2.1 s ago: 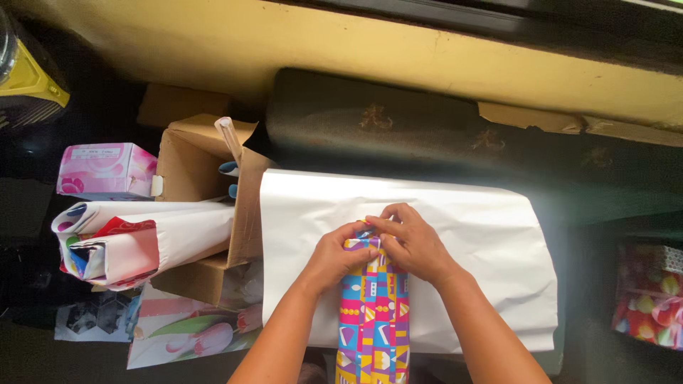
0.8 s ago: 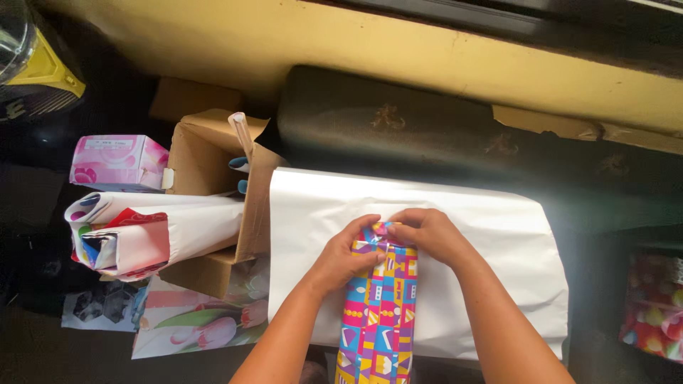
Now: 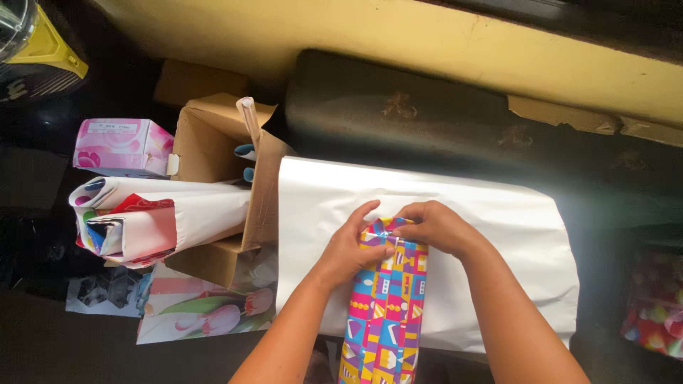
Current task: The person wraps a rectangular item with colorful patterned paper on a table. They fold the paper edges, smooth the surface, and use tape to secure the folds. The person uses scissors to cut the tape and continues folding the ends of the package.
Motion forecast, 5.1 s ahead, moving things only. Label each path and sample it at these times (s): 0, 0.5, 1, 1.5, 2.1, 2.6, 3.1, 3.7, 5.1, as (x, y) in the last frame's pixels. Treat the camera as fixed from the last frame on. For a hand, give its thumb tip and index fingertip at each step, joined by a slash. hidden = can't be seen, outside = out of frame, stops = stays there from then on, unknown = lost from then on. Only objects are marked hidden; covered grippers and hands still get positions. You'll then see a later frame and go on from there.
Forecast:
left hand: (392, 252)/(376, 205) (392, 253)/(373, 203) (390, 253)/(372, 202) (392, 248)/(383, 212) (392, 247)/(386, 223) (393, 252)/(371, 218) (389, 252)/(382, 230) (390, 249)/(376, 224) (390, 250)/(383, 229)
right hand: (396, 233)/(395, 226) (393, 216)/(398, 234) (386, 228)/(390, 227) (399, 241)/(383, 226) (406, 250)/(401, 222) (403, 215)/(391, 214) (408, 232)/(393, 222) (414, 238)/(391, 227) (417, 233)/(399, 228)

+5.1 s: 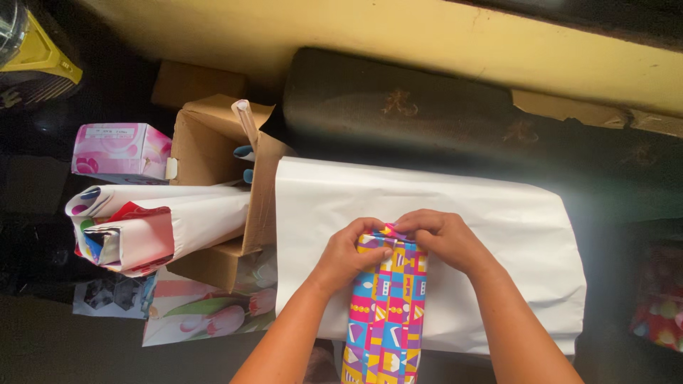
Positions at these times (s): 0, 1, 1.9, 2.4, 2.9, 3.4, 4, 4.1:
colorful patterned wrapped package: (385, 306) (382, 313) (402, 286) (360, 305) (353, 318) (368, 278) (396, 280) (394, 279)
left hand: (390, 253)/(383, 231) (388, 253)/(382, 226) (350, 234)/(343, 227) (316, 236)/(309, 229) (337, 243)/(330, 229) (304, 213)/(297, 199) (328, 223)/(314, 201) (331, 226)/(316, 204)
right hand: (418, 234)/(399, 230) (396, 240)/(391, 239) (394, 288)/(414, 240) (349, 306)/(363, 256) (346, 301)/(348, 264) (511, 341)/(510, 319) (426, 364)/(423, 340) (425, 366)/(422, 339)

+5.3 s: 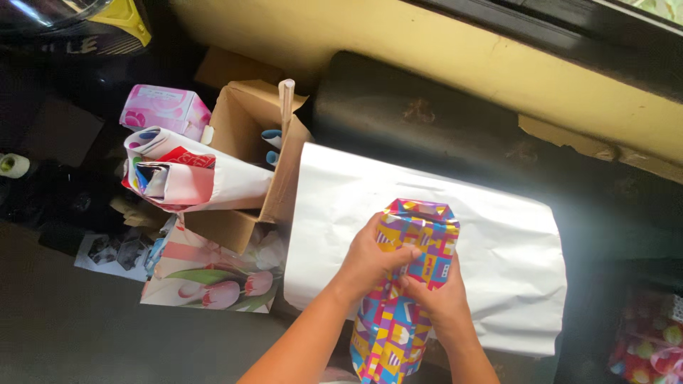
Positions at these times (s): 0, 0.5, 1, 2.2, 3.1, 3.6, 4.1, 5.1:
colorful patterned wrapped package: (403, 288) (403, 299) (403, 300) (405, 287) (378, 271) (377, 264) (374, 269) (409, 229)
left hand: (417, 252)/(407, 220) (422, 261)/(410, 228) (419, 257)/(408, 231) (398, 234)/(384, 204) (375, 216)/(357, 192) (368, 214)/(358, 171) (365, 213)/(364, 191) (89, 229)/(85, 223)
right hand: (403, 281)/(427, 245) (435, 223)/(431, 218) (430, 229)/(420, 224) (404, 215)/(404, 214) (373, 277)/(376, 247) (367, 276)/(370, 246) (365, 276)/(367, 246) (373, 256)/(371, 244)

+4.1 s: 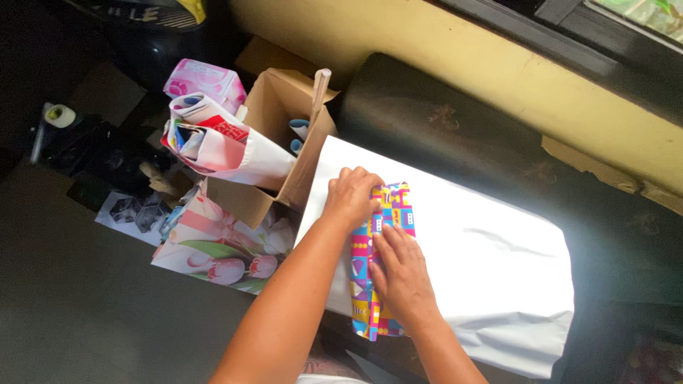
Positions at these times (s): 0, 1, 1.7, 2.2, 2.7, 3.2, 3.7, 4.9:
colorful patterned wrapped package: (380, 260) (423, 224) (418, 252) stops
roll of beige tape: (59, 115) (59, 115) (66, 89) (15, 158) (61, 203) (69, 201) (180, 322) outside
left hand: (378, 207)/(381, 186) (117, 179)/(114, 173) (119, 119)/(112, 106) (94, 201)/(78, 181) (105, 181)/(153, 185) (148, 223)/(158, 204) (220, 331)/(224, 300) outside
right hand: (371, 265)/(378, 236) (384, 245)/(384, 233) (315, 291)/(311, 283) (159, 171)/(172, 162) (160, 216)/(164, 215) (202, 222)/(216, 200) (238, 343)/(239, 338) outside

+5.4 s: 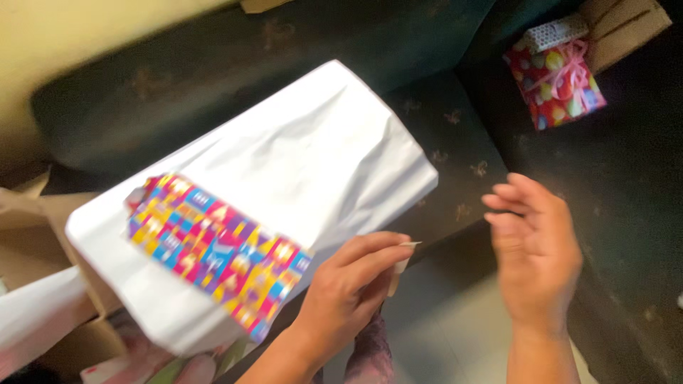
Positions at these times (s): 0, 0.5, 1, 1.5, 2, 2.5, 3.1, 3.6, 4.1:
roll of beige tape: (395, 279) (316, 291) (257, 300) (343, 173) (356, 159) (336, 168) (357, 177) (359, 176) (358, 168)
black-handled scissors: hidden (388, 227) (434, 239) (450, 198) (384, 210) (470, 192) (462, 167) (448, 152) (370, 110)
small cut piece of tape: hidden hidden hidden hidden hidden hidden hidden (359, 122) (340, 116)
left hand: (391, 274)/(408, 247) (238, 289)/(230, 266) (207, 299)/(196, 273) (374, 188)/(349, 141) (333, 124)/(357, 119) (337, 144)/(346, 123) (358, 155)/(371, 132) (361, 149)/(362, 116) (343, 156)/(341, 118)
right hand: (502, 221)/(507, 199) (401, 261)/(407, 251) (434, 265)/(430, 255) (441, 256)/(449, 231) (417, 242)/(404, 242) (504, 229)/(485, 201) (505, 201)/(476, 178) (483, 178)/(454, 156) (390, 165)/(383, 131)

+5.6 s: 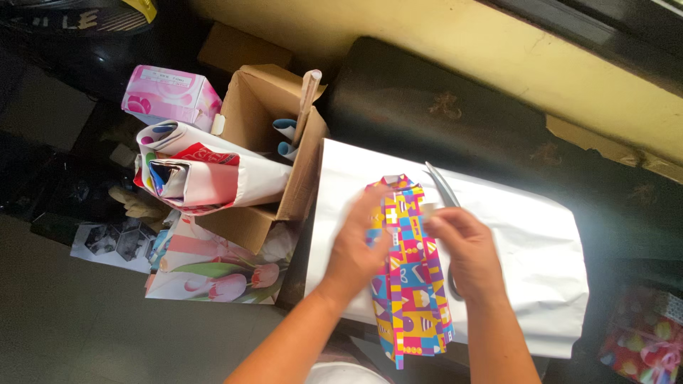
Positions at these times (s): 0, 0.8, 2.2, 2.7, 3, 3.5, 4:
colorful patterned wrapped package: (408, 269) (393, 266) (429, 294) (426, 290) (423, 287) (423, 286) (428, 291)
small cut piece of tape: hidden (431, 227) (511, 162) (489, 170) (490, 184) (490, 173) (498, 158)
left hand: (386, 225)/(381, 191) (386, 259)/(357, 228) (427, 304)/(420, 269) (424, 299)/(417, 266) (424, 295)/(416, 262) (424, 295)/(413, 262) (426, 303)/(418, 268)
right hand: (435, 224)/(431, 221) (403, 267)/(433, 233) (498, 214)/(498, 174) (478, 219)/(481, 183) (474, 227)/(485, 192) (470, 222)/(484, 185) (466, 228)/(489, 165)

